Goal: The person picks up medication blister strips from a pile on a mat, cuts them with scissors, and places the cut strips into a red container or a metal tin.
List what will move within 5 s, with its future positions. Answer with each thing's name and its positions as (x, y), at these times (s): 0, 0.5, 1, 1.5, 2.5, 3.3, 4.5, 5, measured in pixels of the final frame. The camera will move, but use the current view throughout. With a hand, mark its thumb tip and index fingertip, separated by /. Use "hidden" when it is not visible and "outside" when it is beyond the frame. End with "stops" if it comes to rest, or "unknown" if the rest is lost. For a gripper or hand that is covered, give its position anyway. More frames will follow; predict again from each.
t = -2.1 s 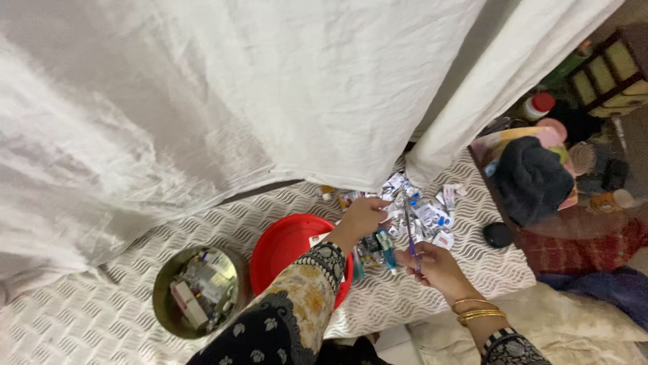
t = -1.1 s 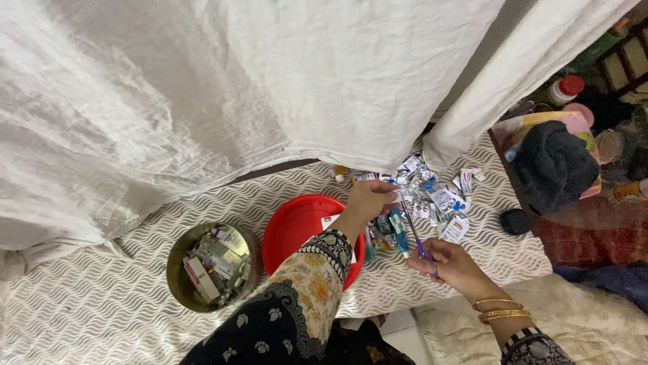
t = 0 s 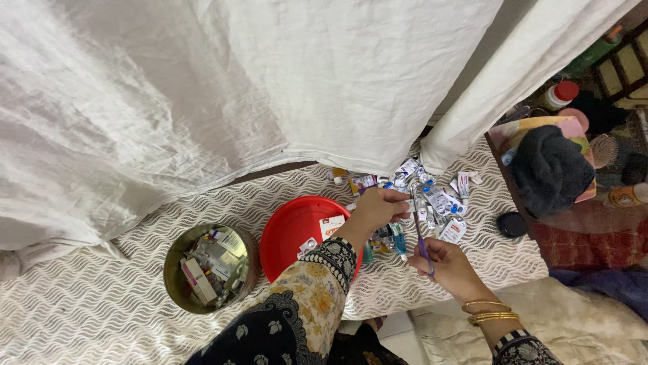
purple-handled scissors: (419, 235) (424, 234) (394, 217) (389, 176) (455, 189) (458, 190) (472, 202) (467, 208)
left hand: (407, 206)/(409, 199) (397, 218)/(393, 206) (344, 217)/(340, 214) (377, 195)/(370, 195) (405, 188)/(405, 180) (430, 194)/(441, 188) (436, 181)/(433, 182) (434, 170)/(435, 166)
right hand: (408, 260)/(414, 261) (406, 255)/(412, 255) (381, 237)/(387, 237) (388, 205)/(395, 197) (440, 211)/(455, 207) (444, 210)/(457, 209) (453, 219)/(453, 220) (450, 231)/(452, 228)

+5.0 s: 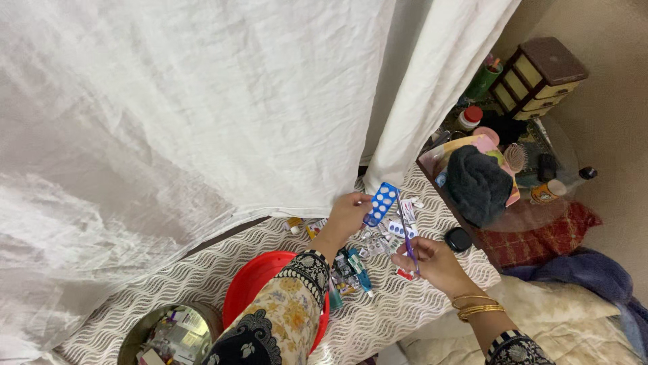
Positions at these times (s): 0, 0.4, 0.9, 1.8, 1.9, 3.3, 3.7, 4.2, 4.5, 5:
purple-handled scissors: (406, 235) (404, 239) (402, 201) (377, 248) (379, 249) (373, 257) (371, 256) (377, 249) (375, 239) (385, 220)
blue blister strip with white pills: (381, 204) (375, 196) (373, 203) (358, 215) (362, 220) (362, 238) (359, 238) (349, 233) (350, 232) (362, 228)
left hand: (372, 204)/(374, 200) (374, 200)/(373, 202) (376, 200)/(361, 188) (354, 217)/(353, 213) (360, 220)/(360, 215) (358, 240)/(359, 233) (356, 239)/(355, 235) (346, 229)/(351, 222) (346, 232)/(348, 224) (355, 241)/(356, 228)
right hand: (395, 260)/(398, 256) (393, 261)/(396, 261) (388, 223)/(390, 227) (371, 271)/(377, 275) (371, 268)/(377, 274) (369, 282)/(373, 284) (369, 283)/(373, 284) (365, 274)/(374, 275) (361, 264)/(368, 263) (368, 246)/(371, 245)

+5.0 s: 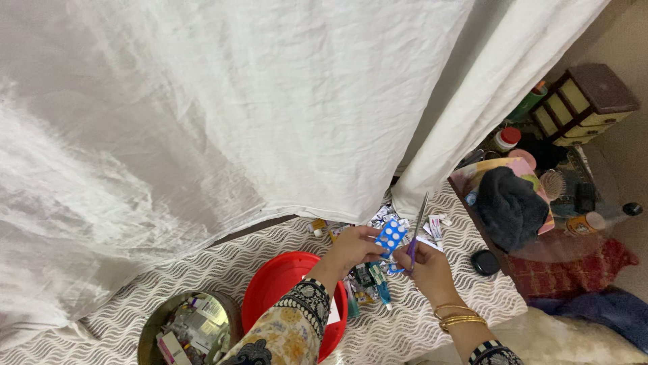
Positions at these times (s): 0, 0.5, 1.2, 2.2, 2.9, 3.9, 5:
purple-handled scissors: (416, 231) (403, 267) (395, 268) (396, 269) (404, 265) (395, 263) (398, 264)
blue blister strip with white pills: (391, 236) (379, 220) (388, 226) (391, 227) (381, 209) (386, 217) (386, 215)
left hand: (384, 249)/(384, 235) (369, 228)/(370, 218) (376, 233)/(379, 222) (379, 232)/(382, 220) (374, 218)/(371, 214) (381, 222)/(381, 224) (382, 220)/(384, 222)
right hand: (396, 256)/(398, 255) (387, 294)/(396, 293) (393, 301)/(400, 300) (394, 293)/(401, 299) (400, 291)/(407, 288) (390, 291)/(393, 290) (390, 287)/(394, 291)

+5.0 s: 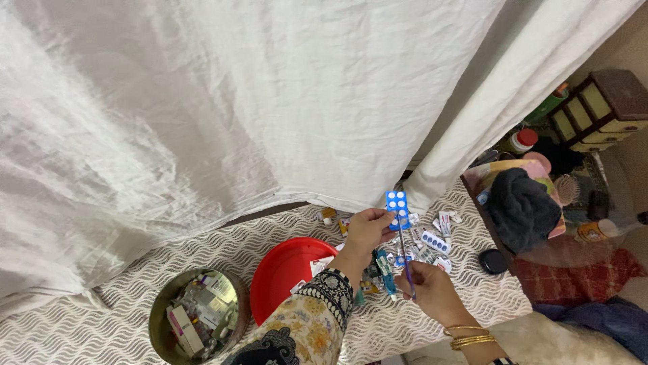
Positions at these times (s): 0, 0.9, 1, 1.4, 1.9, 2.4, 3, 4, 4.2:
purple-handled scissors: (405, 258) (436, 215) (438, 215) (435, 218) (420, 244) (398, 261) (385, 264) (324, 297) (324, 292)
blue blister strip with white pills: (397, 209) (400, 223) (400, 221) (401, 230) (391, 216) (378, 230) (365, 236) (301, 274) (299, 273)
left hand: (393, 213)/(394, 216) (395, 233)/(396, 233) (395, 233)/(397, 230) (401, 228)/(395, 226) (385, 222)/(381, 212) (376, 232)/(376, 220) (361, 241)/(360, 229) (295, 278)/(296, 271) (297, 274)/(298, 267)
right hand: (396, 279)/(400, 284) (408, 236)/(415, 233) (409, 235)/(416, 232) (409, 239)/(417, 232) (400, 268)/(408, 267) (390, 286)/(396, 285) (382, 293)/(386, 291) (328, 320)/(335, 319) (329, 314)/(337, 312)

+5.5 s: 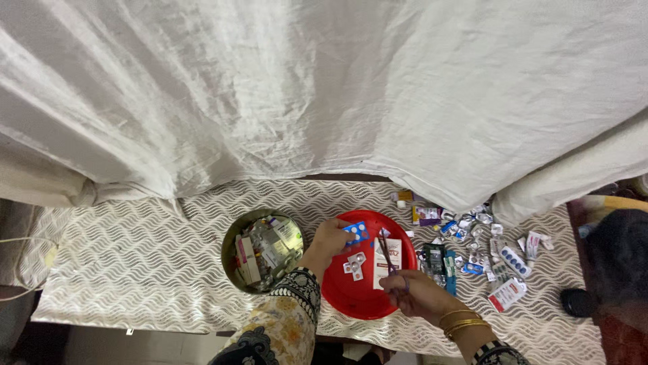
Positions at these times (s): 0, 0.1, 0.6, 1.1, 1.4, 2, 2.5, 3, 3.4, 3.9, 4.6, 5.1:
purple-handled scissors: (389, 262) (399, 263) (453, 282) (486, 292) (491, 289) (490, 290) (484, 285) (490, 279) (488, 277) (490, 287) (476, 277) (475, 275)
blue blister strip with white pills: (355, 233) (364, 229) (440, 230) (474, 236) (484, 238) (488, 236) (487, 232) (492, 239) (493, 237) (485, 226) (478, 240) (476, 235)
left hand: (355, 234)/(354, 228) (363, 231)/(363, 227) (430, 225)/(428, 214) (476, 230)/(479, 222) (485, 231)/(490, 223) (488, 229)/(493, 220) (488, 231)/(488, 212) (494, 236)/(493, 218) (495, 234)/(495, 215) (482, 221)/(479, 213) (475, 244)/(473, 234) (474, 239)/(470, 229)
right hand: (384, 281)/(388, 290) (390, 281)/(393, 288) (450, 319)/(453, 318) (477, 330)/(479, 328) (481, 322)/(483, 322) (475, 315)/(477, 318) (466, 304)/(471, 313) (469, 299)/(472, 306) (468, 295)/(472, 302) (469, 308)/(476, 312) (457, 296)/(462, 298) (455, 293)/(460, 297)

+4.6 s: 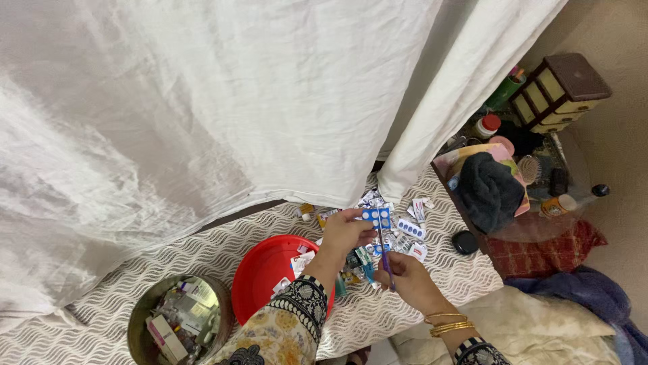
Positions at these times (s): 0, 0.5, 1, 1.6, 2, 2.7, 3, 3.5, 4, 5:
purple-handled scissors: (383, 251) (382, 250) (385, 251) (373, 230) (343, 227) (318, 239) (356, 242) (390, 224) (390, 211) (409, 208)
blue blister strip with white pills: (376, 218) (372, 215) (364, 215) (353, 232) (328, 247) (286, 256) (278, 271) stops
left hand: (371, 224)/(370, 215) (368, 220)/(364, 212) (363, 222)/(362, 213) (348, 236)/(344, 233) (325, 253)/(318, 252) (280, 257)/(279, 257) (315, 245)/(313, 243) (359, 231)/(353, 223) (370, 227)/(365, 227) (370, 237)/(369, 234)
right hand: (374, 276)/(379, 275) (372, 273)/(379, 275) (371, 275)/(382, 277) (361, 254)/(369, 252) (336, 255)/(345, 249) (311, 273)/(323, 265) (341, 270)/(352, 266) (372, 239)/(382, 241) (379, 226)/(388, 221) (385, 234)/(394, 224)

